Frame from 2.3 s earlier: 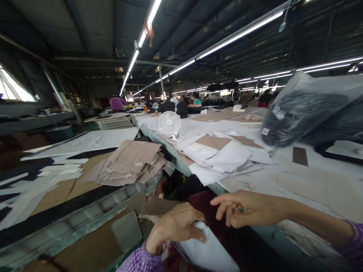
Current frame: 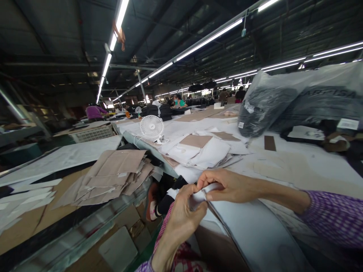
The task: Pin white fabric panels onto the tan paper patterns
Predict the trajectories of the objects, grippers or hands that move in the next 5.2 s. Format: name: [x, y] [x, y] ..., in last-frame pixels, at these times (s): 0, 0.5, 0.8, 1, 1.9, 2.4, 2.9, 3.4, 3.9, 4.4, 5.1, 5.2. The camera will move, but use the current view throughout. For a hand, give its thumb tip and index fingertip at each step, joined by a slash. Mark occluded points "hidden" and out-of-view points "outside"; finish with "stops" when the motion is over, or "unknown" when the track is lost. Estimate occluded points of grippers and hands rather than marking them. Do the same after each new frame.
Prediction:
white fabric panel with tan patch: [233, 234] [233, 235] [233, 235] [233, 233] [230, 227] [236, 238] [234, 234] [232, 234] [219, 223] [208, 242] [209, 250] [208, 250]
left hand: [203, 201]/[205, 197] [204, 200]/[203, 197] [204, 198]/[202, 195] [204, 199]/[205, 196] [198, 192]/[195, 197] [204, 194]/[203, 198] [204, 192]/[202, 200] [204, 187]/[207, 192] [169, 193]/[172, 192] [189, 205]/[181, 214] [183, 209]/[183, 218] [182, 209]/[181, 219]

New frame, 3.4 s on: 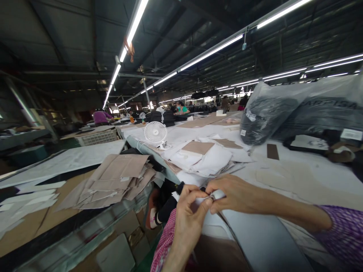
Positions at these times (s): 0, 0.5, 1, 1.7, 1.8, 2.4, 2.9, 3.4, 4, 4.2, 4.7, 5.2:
white fabric panel with tan patch: [233, 242] [221, 229] [210, 247] [211, 257] [210, 257] [214, 256] [209, 253] [201, 246] [209, 247] [211, 250] [207, 246] [204, 234]
left hand: [206, 194]/[208, 199] [171, 198]/[174, 197] [191, 210]/[183, 220] [185, 215]/[184, 224] [184, 215]/[183, 225] [184, 216]/[185, 227] [181, 214]/[181, 219] [179, 218]/[180, 220] [180, 219]/[181, 225] [180, 224]/[184, 227] unknown
right hand: [211, 211]/[208, 201] [211, 169]/[228, 178] [197, 218]/[202, 214] [194, 219]/[197, 225] [189, 219]/[194, 226] [189, 223]/[194, 228] [187, 224]/[191, 223] [181, 219]/[190, 218] [181, 220]/[186, 221] [184, 224]/[188, 224] [187, 228]/[190, 225] [188, 222]/[201, 216]

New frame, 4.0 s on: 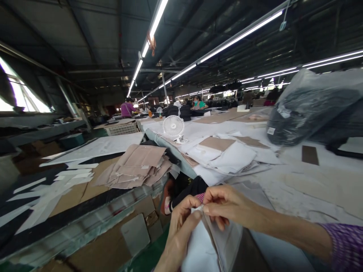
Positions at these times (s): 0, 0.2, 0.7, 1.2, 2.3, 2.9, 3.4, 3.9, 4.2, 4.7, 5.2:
white fabric panel with tan patch: [233, 242] [234, 244] [229, 240] [227, 228] [212, 239] [196, 239] [192, 239] [198, 233] [201, 222] [198, 226] [227, 224]
right hand: [202, 211]/[208, 212] [205, 214]/[209, 216] [208, 219]/[211, 217] [211, 213]/[223, 210] [194, 204]/[196, 212] [185, 210]/[190, 218] [181, 202]/[186, 212] [183, 187]/[188, 201] [203, 172]/[195, 173] [221, 188]/[215, 189] [222, 184]/[210, 183]

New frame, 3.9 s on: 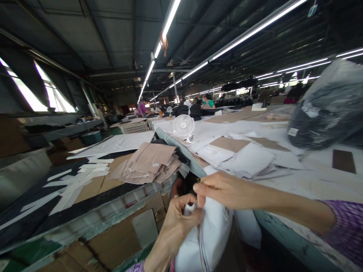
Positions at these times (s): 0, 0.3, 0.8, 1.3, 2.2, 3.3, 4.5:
white fabric panel with tan patch: [211, 234] [214, 223] [210, 228] [243, 229] [282, 238] [272, 237] [251, 244]
white fabric strip: hidden hidden hidden hidden [351, 197] outside [280, 251]
left hand: [206, 208]/[199, 214] [202, 220]/[196, 229] [154, 196]/[166, 181] unknown
right hand: [195, 186]/[200, 202] [217, 172]/[208, 173] [235, 191]/[228, 192] [237, 187]/[224, 185] [349, 189]/outside outside [247, 206]/[239, 209]

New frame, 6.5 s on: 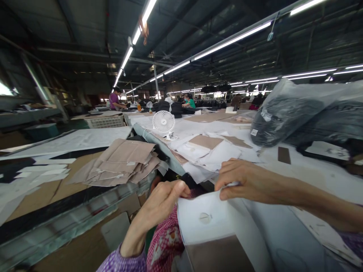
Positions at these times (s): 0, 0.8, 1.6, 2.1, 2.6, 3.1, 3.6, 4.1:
white fabric panel with tan patch: [227, 230] [240, 225] hidden hidden [235, 226] [215, 213] [212, 203] [216, 214]
white fabric strip: [247, 230] [262, 220] hidden hidden [252, 220] hidden hidden hidden
white fabric strip: hidden hidden [292, 174] [294, 168] [300, 162] [212, 267] [204, 268] [199, 260]
left hand: [189, 182]/[194, 198] [196, 199]/[192, 205] unknown

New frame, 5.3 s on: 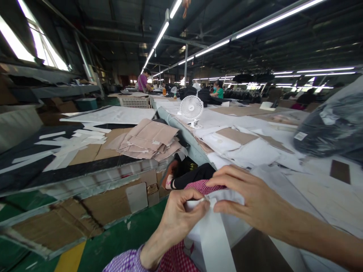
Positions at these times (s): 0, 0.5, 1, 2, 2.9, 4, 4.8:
white fabric panel with tan patch: [250, 230] [261, 230] [248, 119] [268, 168] [273, 170] [268, 170] [275, 174]
white fabric strip: hidden [306, 242] [276, 96] [304, 172] [306, 175] [304, 174] [322, 184]
white fabric strip: [216, 242] [208, 230] [206, 165] [203, 163] [203, 163] [203, 161] [205, 166]
left hand: [211, 203]/[206, 212] [213, 195]/[204, 189] [257, 182]/[255, 162] [310, 217]/[312, 222] [326, 221]/[322, 225] [327, 223]/[320, 226] [322, 234]/[324, 231]
right hand: [212, 201]/[209, 195] [217, 206]/[231, 198] [308, 136]/[312, 137] outside/[358, 225] outside outside outside

